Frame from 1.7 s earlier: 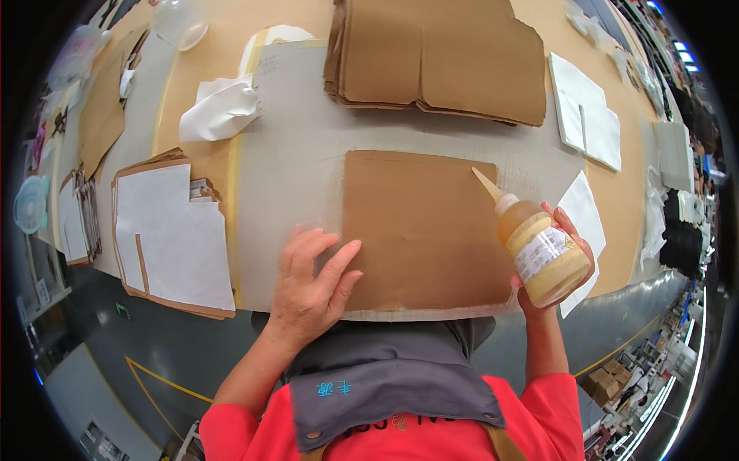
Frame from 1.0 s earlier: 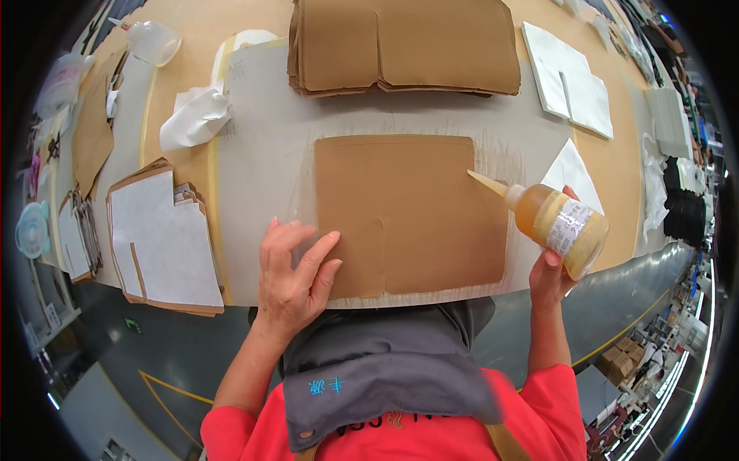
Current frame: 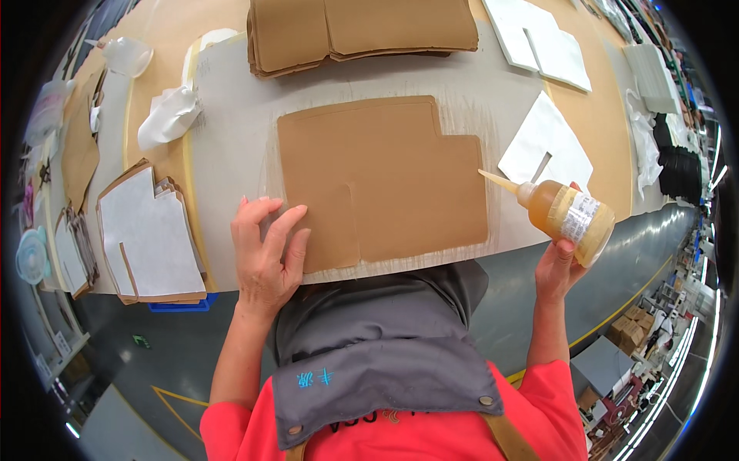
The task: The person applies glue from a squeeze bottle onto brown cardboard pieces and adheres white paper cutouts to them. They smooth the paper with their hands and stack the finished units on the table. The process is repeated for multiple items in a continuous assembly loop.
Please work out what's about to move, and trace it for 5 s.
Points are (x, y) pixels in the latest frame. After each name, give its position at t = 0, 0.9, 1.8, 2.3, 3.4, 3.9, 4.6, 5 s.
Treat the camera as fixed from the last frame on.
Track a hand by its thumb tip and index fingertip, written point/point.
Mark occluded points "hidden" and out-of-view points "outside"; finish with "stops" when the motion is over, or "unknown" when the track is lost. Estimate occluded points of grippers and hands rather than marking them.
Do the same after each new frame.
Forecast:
glue squeeze bottle: (566, 216) (561, 267) (490, 269) (506, 229) (486, 233) (488, 290) (476, 185) (477, 219)
right hand: (565, 244)/(595, 203) (571, 293)/(580, 254) (508, 297)/(512, 247) (489, 285)/(534, 175) (465, 272)/(504, 184) (465, 341)/(512, 245) (477, 215)/(494, 147) (485, 253)/(502, 175)

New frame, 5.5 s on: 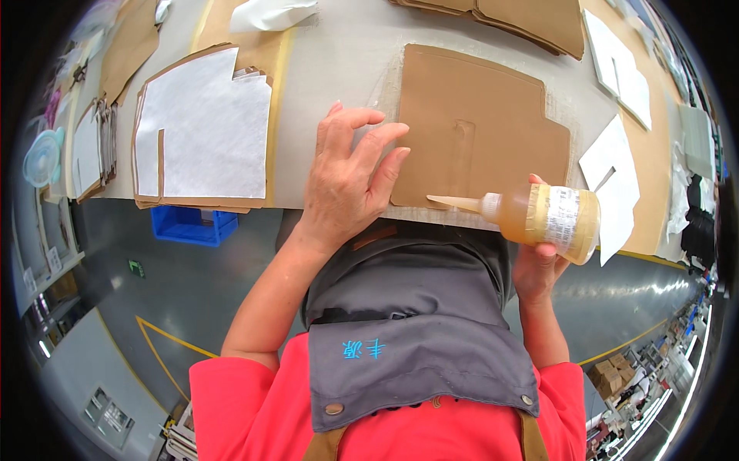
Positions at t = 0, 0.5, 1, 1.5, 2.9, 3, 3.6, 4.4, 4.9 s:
glue squeeze bottle: (545, 218) (573, 122) (527, 54) (533, 113) (650, 187) (652, 189) (659, 197) stops
white notched backing sheet: (612, 184) (612, 184) (612, 184) (612, 184) (612, 184) (612, 184) (644, 193) (570, 168) (500, 146)
left hand: (399, 151)/(403, 130) (385, 144)/(387, 123) (389, 149)/(393, 127) (391, 146)/(392, 125) (443, 186)/(465, 162) (589, 339)/(596, 326) (607, 182)/(611, 167) (523, 137)/(524, 125) (433, 126)/(426, 103)
right hand: (544, 250)/(562, 179) (598, 148)/(573, 104) (546, 67)/(532, 47) (553, 126)/(538, 94) (649, 182)/(666, 186) (641, 159)/(656, 155) (621, 152)/(624, 153) (586, 221)/(577, 195) (557, 183)/(557, 162)

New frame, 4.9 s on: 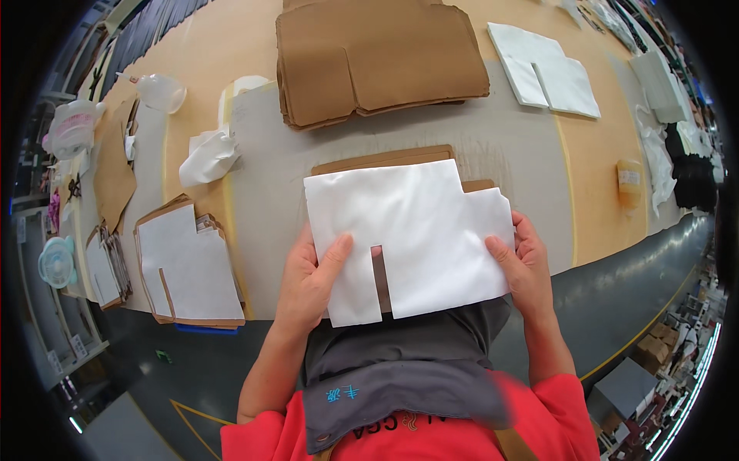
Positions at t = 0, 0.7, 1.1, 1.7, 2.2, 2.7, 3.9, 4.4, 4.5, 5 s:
white notched backing sheet: (406, 239) (409, 225) (408, 227) (410, 224) (410, 221) (408, 223) (407, 224) (395, 205) (395, 206) (406, 218)
left hand: (348, 237)/(344, 212) (353, 216)/(352, 195) (357, 225)/(346, 190) (354, 231)/(342, 198) (362, 229)/(343, 194) (354, 248)/(328, 204) (366, 259)/(345, 211) (440, 237)/(458, 208) (457, 235)/(475, 209) (470, 245)/(485, 212)
right hand: (490, 239)/(491, 212) (487, 225)/(489, 201) (487, 223)/(490, 201) (492, 220)/(494, 200) (494, 222)/(496, 201) (493, 221)/(495, 201) (491, 221)/(501, 196) (495, 229)/(512, 199) (492, 229)/(510, 199) (495, 283)/(498, 258)

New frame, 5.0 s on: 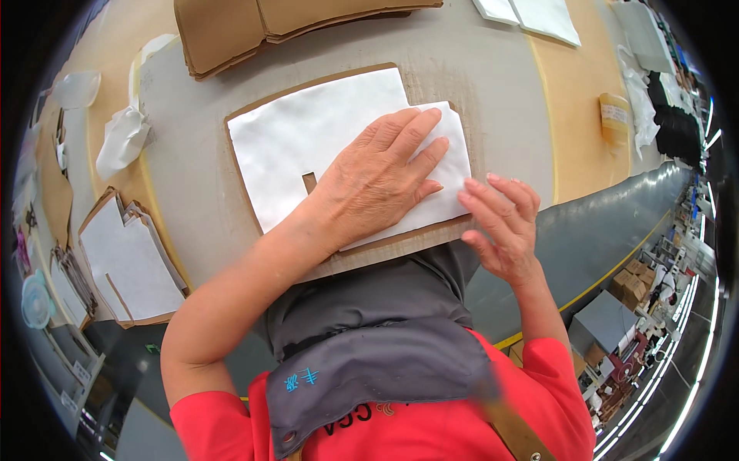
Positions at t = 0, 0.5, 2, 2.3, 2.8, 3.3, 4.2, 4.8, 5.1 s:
white notched backing sheet: (341, 150) (341, 150) (341, 150) (341, 150) (352, 156) (342, 160) (331, 167) (318, 171) (340, 159)
left hand: (429, 183)/(444, 142) (318, 185)/(322, 123) (345, 198)/(299, 125) (240, 176)/(194, 141) (231, 173)/(212, 140) (244, 163)/(258, 132) (228, 162)/(245, 137) (249, 156)/(266, 137) (240, 151)/(259, 133)
right hand: (464, 226)/(466, 196) (420, 259)/(423, 183) (390, 186)/(422, 96) (314, 136)/(309, 106) (293, 104)/(291, 102) (313, 121)/(297, 118) (284, 108)/(278, 110) (302, 137)/(272, 100) (330, 117)/(312, 101)

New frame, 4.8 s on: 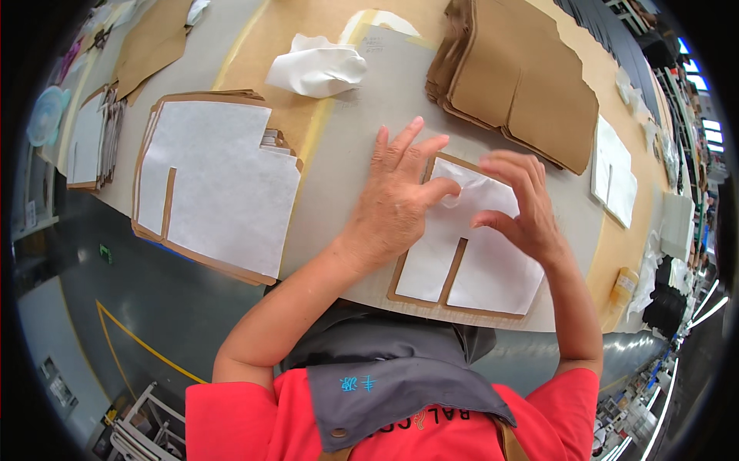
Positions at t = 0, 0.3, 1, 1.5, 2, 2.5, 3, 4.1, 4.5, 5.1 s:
brown cardboard piece: (456, 265) (456, 265) (482, 237) (476, 243) (476, 243) (474, 239) (481, 238) (429, 275) (208, 175) (221, 173)
white notched backing sheet: (476, 241) (475, 237) (548, 365) (585, 281) (587, 267) stops
white paper cutout: hidden hidden (479, 243) (479, 243) (479, 243) (476, 235) (486, 238) (431, 282) (200, 181) (210, 180)
left hand: (418, 188)/(444, 186) (414, 178)/(438, 178) (384, 168)/(430, 164) (390, 166)/(439, 162) (413, 270)/(448, 274) (508, 302)/(529, 285) (455, 293)/(484, 274) (369, 262)/(363, 186) (159, 147)/(139, 124) (172, 149)/(171, 146)
right hand: (472, 208)/(483, 173) (485, 204)/(486, 185) (568, 420)/(581, 413) (619, 256)/(620, 240) (552, 243)/(562, 218) (516, 201)/(528, 178) (525, 212)/(532, 206) (547, 274)/(549, 253) (268, 181)/(299, 149) (266, 199)/(289, 182)

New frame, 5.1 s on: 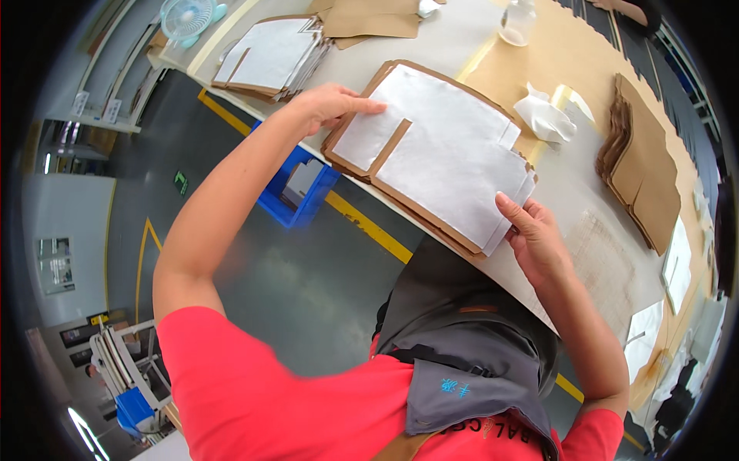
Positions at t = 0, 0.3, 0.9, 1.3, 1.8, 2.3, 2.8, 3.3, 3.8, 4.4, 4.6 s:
brown cardboard piece: (432, 156) (433, 157) (441, 155) (561, 102) (372, 143) (253, 43) (272, 49) hidden hidden hidden hidden
white paper cutout: (435, 156) (434, 158) (443, 155) (569, 104) (370, 142) (246, 43) (265, 45) (270, 41) stops
stack of white-lined cardboard pieces: (427, 161) (427, 163) (432, 156) (532, 100) (364, 151) (242, 53) (265, 52) (279, 47) stops
brown cardboard piece: (647, 163) (647, 163) (647, 163) (647, 163) (647, 163) (647, 163) (647, 163) (647, 163) (646, 180) (657, 181) (657, 185)
left hand: (384, 110)/(365, 108) (383, 108)/(371, 106) (410, 105)/(395, 76) outside (303, 111)/(312, 85) (186, 13)/(187, 6) (241, 55)/(232, 47) (387, 119)/(394, 103) (566, 181)/(576, 176) (618, 157)/(611, 155) (645, 145)/(636, 143)
right hand: (500, 194)/(494, 191) (490, 195)/(496, 181) (500, 196)/(498, 180) (605, 190)/(552, 160) (460, 182)/(458, 159) (271, 43)/(284, 38) (279, 51)/(293, 46) (576, 177)/(584, 160) (618, 185)/(619, 177) (635, 175)/(637, 176) (636, 183)/(640, 182)

